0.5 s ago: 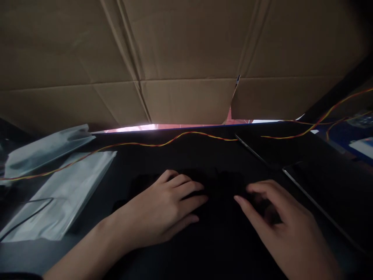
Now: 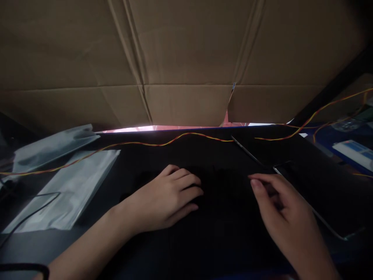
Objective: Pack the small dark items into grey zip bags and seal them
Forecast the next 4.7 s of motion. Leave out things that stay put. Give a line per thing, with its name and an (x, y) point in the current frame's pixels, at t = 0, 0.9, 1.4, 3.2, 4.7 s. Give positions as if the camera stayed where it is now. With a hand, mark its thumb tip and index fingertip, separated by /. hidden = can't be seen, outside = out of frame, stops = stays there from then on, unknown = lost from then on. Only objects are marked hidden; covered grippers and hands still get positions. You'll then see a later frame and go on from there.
grey translucent zip bag: (69, 191) (69, 191) (69, 191) (91, 196) hidden
black fabric garment: (204, 193) (200, 201) (199, 196) (198, 180) (188, 187)
left hand: (196, 205)/(204, 195) (206, 224)/(213, 211) (182, 178)/(181, 184) (127, 169)/(129, 163) unknown
right hand: (246, 184)/(240, 180) (226, 203)/(217, 187) (220, 187)/(230, 191) (215, 136)/(208, 152) (195, 205)/(182, 182)

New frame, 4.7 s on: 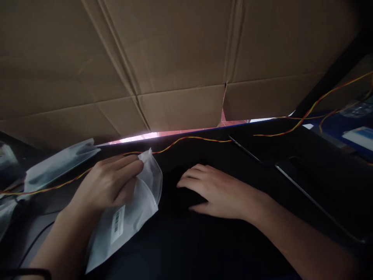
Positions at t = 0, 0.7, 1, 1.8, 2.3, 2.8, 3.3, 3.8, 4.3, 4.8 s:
grey translucent zip bag: hidden (151, 202) (155, 201) (155, 197) (158, 216) (167, 220) (157, 213) (154, 213) (153, 211) (159, 210)
black fabric garment: (184, 194) (177, 192) (173, 198) (166, 212) (166, 225) (170, 230) (162, 214) (158, 216) (162, 211) (166, 210)
right hand: (192, 212)/(177, 189) (177, 204)/(177, 192) (172, 214)/(169, 204) (169, 210)/(161, 199) (158, 214)/(150, 204) (157, 211)/(151, 197) (175, 222)/(170, 212) (174, 217)/(169, 226) (171, 207)/(166, 190) (189, 175)/(185, 170)

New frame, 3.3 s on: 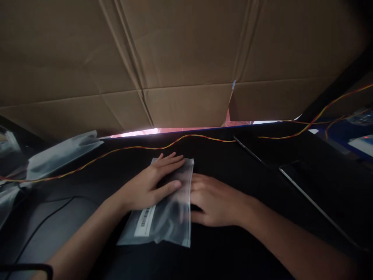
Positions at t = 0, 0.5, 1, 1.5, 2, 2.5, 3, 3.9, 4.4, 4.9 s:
grey translucent zip bag: (162, 208) (157, 211) (157, 206) (163, 206) (166, 223) (164, 231) (156, 216) (148, 203) (118, 205) (79, 207)
black fabric garment: (165, 210) (162, 212) (165, 207) (169, 206) (170, 221) (168, 231) (157, 214) (149, 202) hidden hidden
left hand: (180, 183)/(187, 160) (178, 188)/(189, 162) (179, 185)/(185, 158) (180, 194)/(184, 157) (179, 170)/(182, 158) (180, 170)/(175, 178) (163, 154)/(159, 160) (152, 149)/(150, 149) unknown
right hand: (178, 219)/(173, 209) (178, 214)/(172, 223) (174, 203)/(169, 187) (193, 172)/(189, 168) (184, 178)/(185, 162) (180, 174)/(191, 186) (172, 210)/(190, 217) (170, 216)/(190, 225) (187, 174)/(207, 190) (187, 176)/(199, 189)

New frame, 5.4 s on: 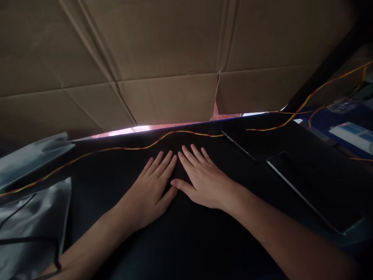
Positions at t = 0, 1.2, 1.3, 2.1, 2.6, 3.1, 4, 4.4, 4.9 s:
grey translucent zip bag: (32, 229) (102, 218) (106, 218) (135, 188) (137, 196) (158, 212) (133, 205) (90, 217) (47, 228)
black fabric garment: hidden hidden hidden (144, 187) (146, 200) (168, 210) (173, 167) (192, 169) (166, 182)
right hand: (168, 181)/(178, 152) (171, 180)/(178, 153) (171, 180)/(178, 153) (142, 219)/(150, 213) (166, 183)/(169, 193) (186, 163)/(181, 162) (191, 164)/(193, 165) (197, 156)/(198, 146) (186, 163)/(179, 152)

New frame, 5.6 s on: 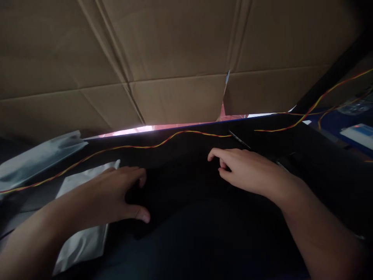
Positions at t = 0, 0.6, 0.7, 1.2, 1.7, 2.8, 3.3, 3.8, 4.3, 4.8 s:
black fabric garment: (178, 185) (177, 206) (176, 206) (176, 202) (176, 209) (182, 215) (179, 213) (180, 194) (195, 193) (202, 195)
left hand: (148, 208)/(140, 190) (149, 228)/(154, 195) (153, 208)/(154, 199) (139, 162)/(140, 165) (146, 250)/(148, 229) (144, 162)/(152, 151) unknown
right hand: (224, 168)/(210, 162) (221, 230)/(219, 215) (213, 222)/(214, 212) (204, 155)/(198, 148) (206, 241)/(205, 236) (209, 151)/(195, 145) (225, 231)/(220, 205) (223, 187)/(225, 187) (262, 158)/(269, 157) (255, 177)/(261, 173)

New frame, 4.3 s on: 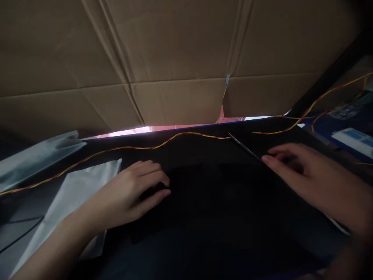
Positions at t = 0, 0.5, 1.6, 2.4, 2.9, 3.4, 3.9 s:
black fabric garment: (198, 194) (205, 196) (200, 198) (197, 192) (165, 220) (175, 202) (180, 204)
left hand: (165, 189)/(169, 190) (164, 185)/(170, 191) (167, 187)/(168, 192) (162, 178)/(161, 168) (156, 168)/(156, 167) (157, 200)/(156, 204) unknown
right hand: (263, 160)/(270, 159) (256, 178)/(262, 174) (245, 184)/(246, 185) (233, 180)/(243, 182) (148, 189)/(152, 194) (193, 153)/(195, 160) (190, 163)/(192, 170)

